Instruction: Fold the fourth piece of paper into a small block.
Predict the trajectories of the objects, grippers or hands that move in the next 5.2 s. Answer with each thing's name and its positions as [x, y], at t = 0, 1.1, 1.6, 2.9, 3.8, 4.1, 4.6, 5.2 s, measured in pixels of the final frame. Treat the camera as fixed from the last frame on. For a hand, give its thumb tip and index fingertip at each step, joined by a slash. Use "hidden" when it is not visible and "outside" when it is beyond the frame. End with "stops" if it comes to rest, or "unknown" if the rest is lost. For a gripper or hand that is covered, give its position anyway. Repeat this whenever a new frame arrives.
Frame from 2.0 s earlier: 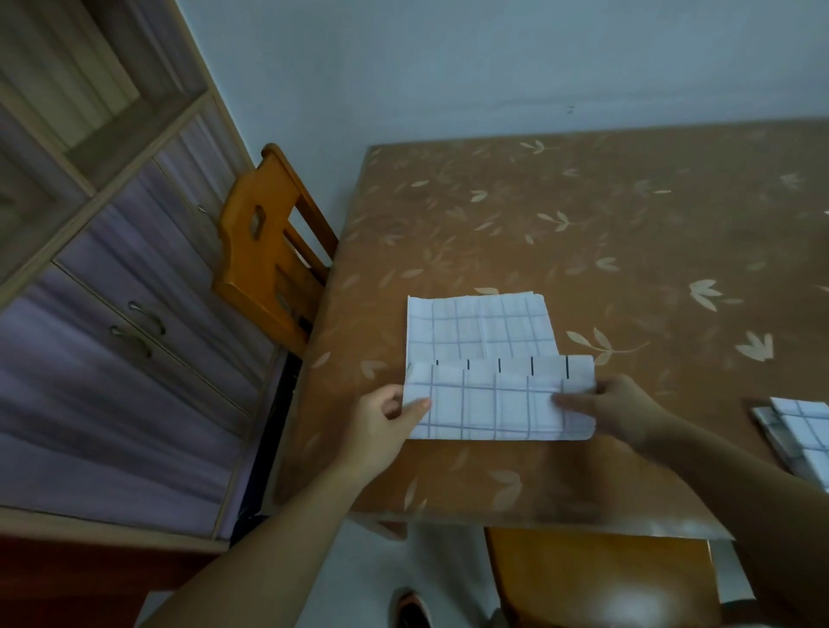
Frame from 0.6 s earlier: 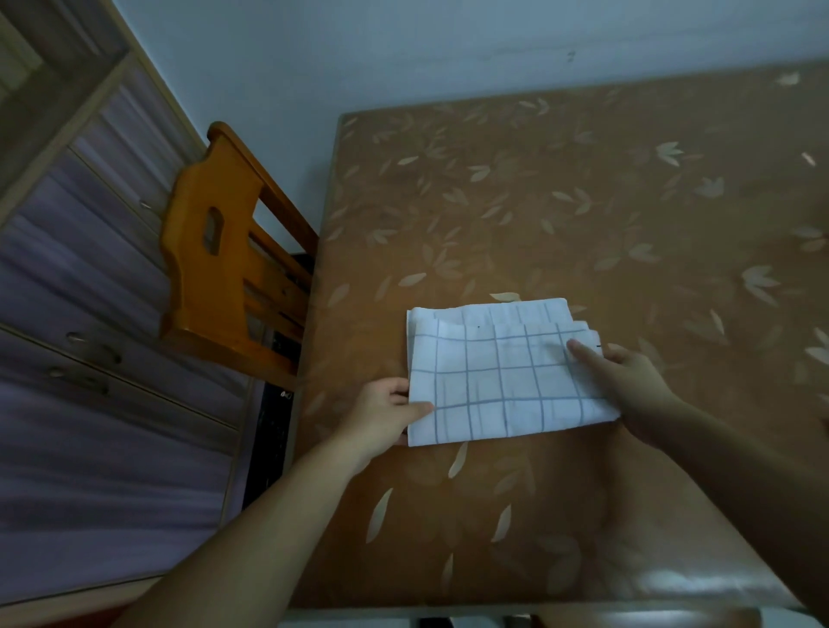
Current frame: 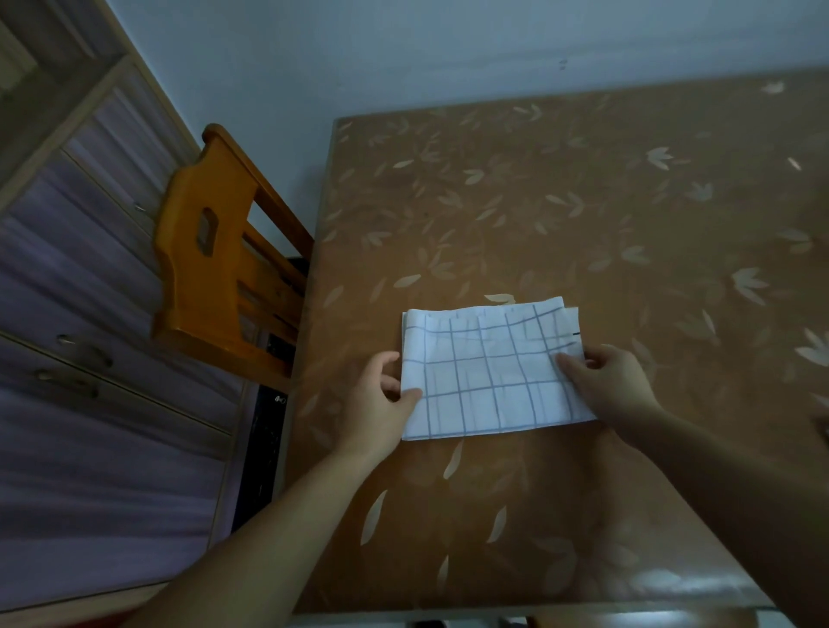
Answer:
white paper with pale grid lines: [492, 370] [494, 368] [493, 366] [480, 363] [486, 366] [487, 369] [488, 364] [514, 384]
left hand: [418, 382]/[395, 349] [465, 403]/[459, 343] [474, 402]/[465, 341] [541, 376]/[532, 329] [457, 410]/[439, 354] [439, 412]/[417, 356] [485, 430]/[468, 405] [465, 415]/[483, 405]
right hand: [559, 351]/[561, 352] [559, 340]/[560, 348] [566, 333]/[563, 345] [522, 387]/[534, 339] [519, 386]/[534, 340] [516, 386]/[533, 341] [555, 451]/[546, 441] [528, 472]/[531, 443]

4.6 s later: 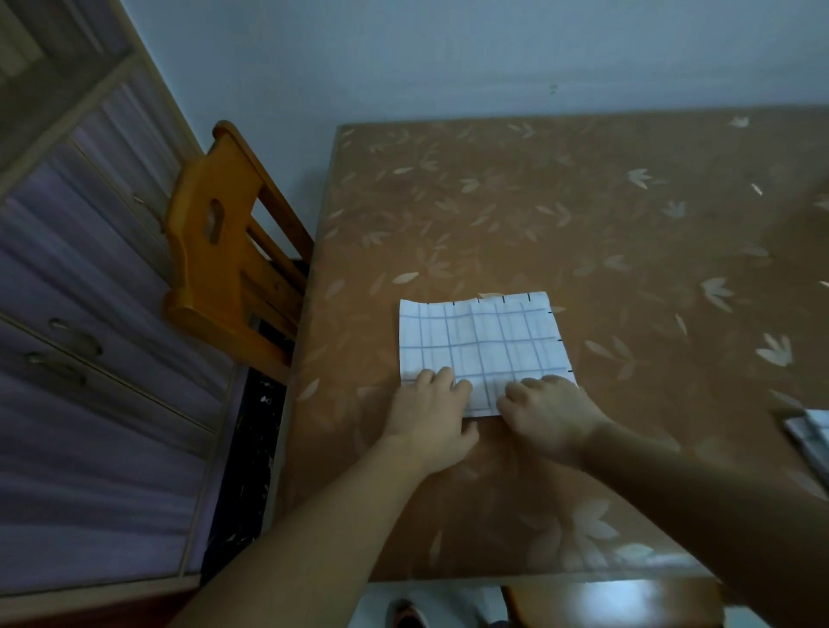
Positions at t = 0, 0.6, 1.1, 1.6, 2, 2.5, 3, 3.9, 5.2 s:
white paper with pale grid lines: [482, 355] [506, 373] [482, 399] [480, 403] [489, 406] [473, 403] [475, 409] [462, 413] [508, 426]
left hand: [478, 414]/[462, 392] [460, 400]/[476, 393] [462, 442]/[471, 439] [431, 426]/[428, 429] [410, 417]/[410, 419] [407, 399]/[388, 437] [458, 413]/[453, 367] [426, 424]/[407, 367] [485, 485]/[491, 483]
right hand: [541, 437]/[534, 426] [518, 453]/[520, 428] [507, 495]/[503, 457] [543, 451]/[545, 453] [528, 430]/[527, 405] [512, 393]/[523, 400] [517, 395]/[535, 390] [492, 411]/[499, 361] [524, 503]/[505, 474]

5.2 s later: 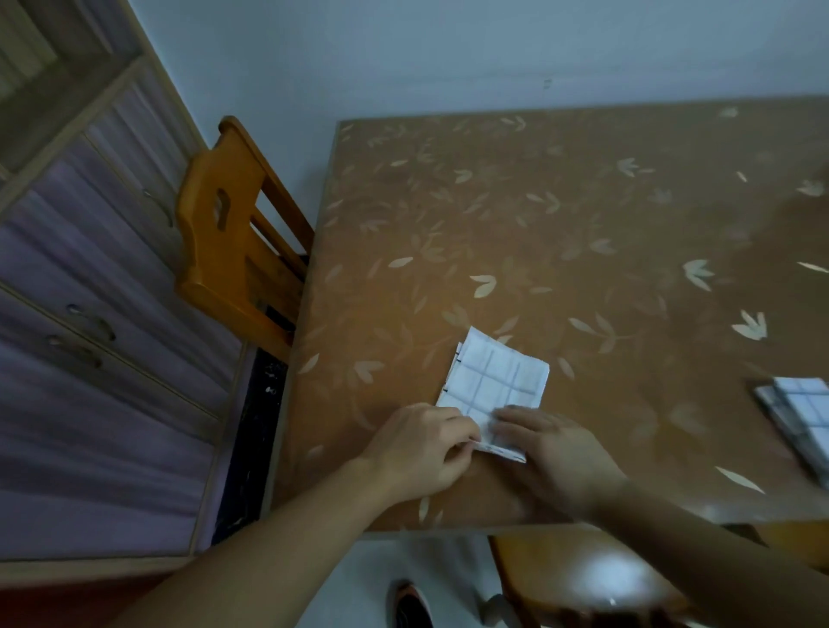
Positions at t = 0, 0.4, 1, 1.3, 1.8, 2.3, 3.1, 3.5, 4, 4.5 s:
white paper with pale grid lines: [492, 391] [495, 388] [492, 390] [489, 388] [492, 389] [480, 383] [495, 386] [506, 377] [721, 438] [661, 442]
left hand: [470, 442]/[475, 441] [465, 422]/[459, 424] [465, 383]/[459, 372] [453, 366]/[440, 352] [485, 408]/[479, 355] [481, 405]/[475, 353] [481, 410]/[471, 350] [475, 387]/[466, 334] [696, 432]/[679, 432] [642, 473]/[630, 437]
right hand: [506, 459]/[491, 436] [517, 434]/[518, 441] [518, 404]/[522, 404] [521, 392]/[528, 402] [518, 381]/[537, 398] [480, 390]/[498, 347] [505, 408]/[520, 417] [535, 387]/[538, 368] [764, 407]/[748, 395] [708, 468]/[706, 464]

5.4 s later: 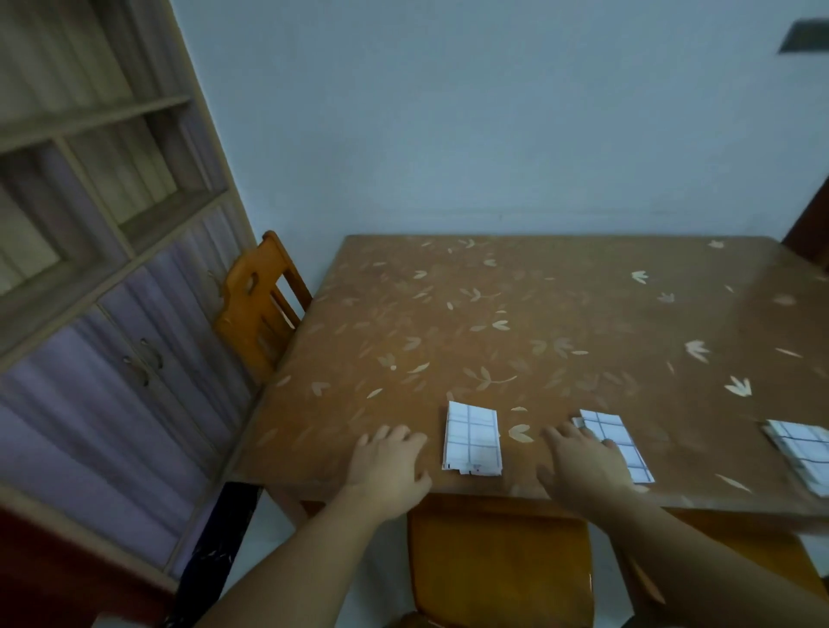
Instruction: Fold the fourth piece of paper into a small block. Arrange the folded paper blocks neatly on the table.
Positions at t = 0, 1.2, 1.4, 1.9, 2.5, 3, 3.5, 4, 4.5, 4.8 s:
folded paper block with gray grid lines: [617, 444] [617, 444] [617, 444] [617, 444] [617, 444] [617, 444] [623, 443] [641, 451] stops
left hand: [431, 466]/[428, 429] [462, 457]/[456, 465] [466, 452]/[462, 463] [548, 441]/[535, 414] [692, 495]/[651, 460] [620, 466]/[597, 459] [615, 458]/[607, 455] [627, 463]/[629, 402] [632, 444]/[615, 408] [747, 433]/[712, 396]
right hand: [533, 459]/[536, 420] [514, 461]/[516, 478] [512, 457]/[515, 473] [653, 451]/[656, 424] outside/[820, 458] [686, 474]/[687, 476] [662, 468]/[671, 479] [675, 468]/[655, 441] [687, 458]/[670, 429] outside/[826, 391]

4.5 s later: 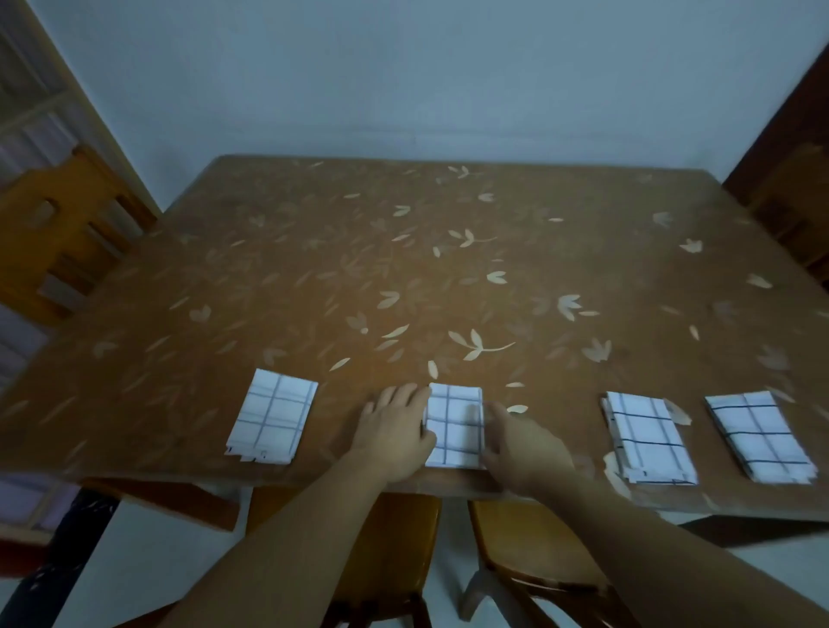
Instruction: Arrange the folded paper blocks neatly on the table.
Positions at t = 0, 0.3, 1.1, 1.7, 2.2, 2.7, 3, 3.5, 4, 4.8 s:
folded paper block with black grid lines: [649, 438] [649, 438] [649, 438] [639, 434] [593, 431] [580, 429] stops
folded paper block with black grid lines: [760, 438] [760, 438] [760, 438] [760, 438] [760, 438] [760, 438] [760, 438] [767, 436] [736, 440] [779, 450]
left hand: [430, 423]/[429, 378] [532, 422]/[514, 372] [684, 466]/[642, 446] [638, 453]/[633, 464] [584, 450]/[573, 449] [762, 383]/[738, 365] outside/[803, 398] [760, 458]/[752, 472] [721, 454]/[707, 451] [752, 450]/[728, 426]
right hand: [486, 441]/[484, 404] [637, 419]/[645, 369] [817, 491]/[814, 486] [693, 459]/[698, 475] [647, 458]/[647, 465] outside outside outside [793, 466]/[796, 476] outside

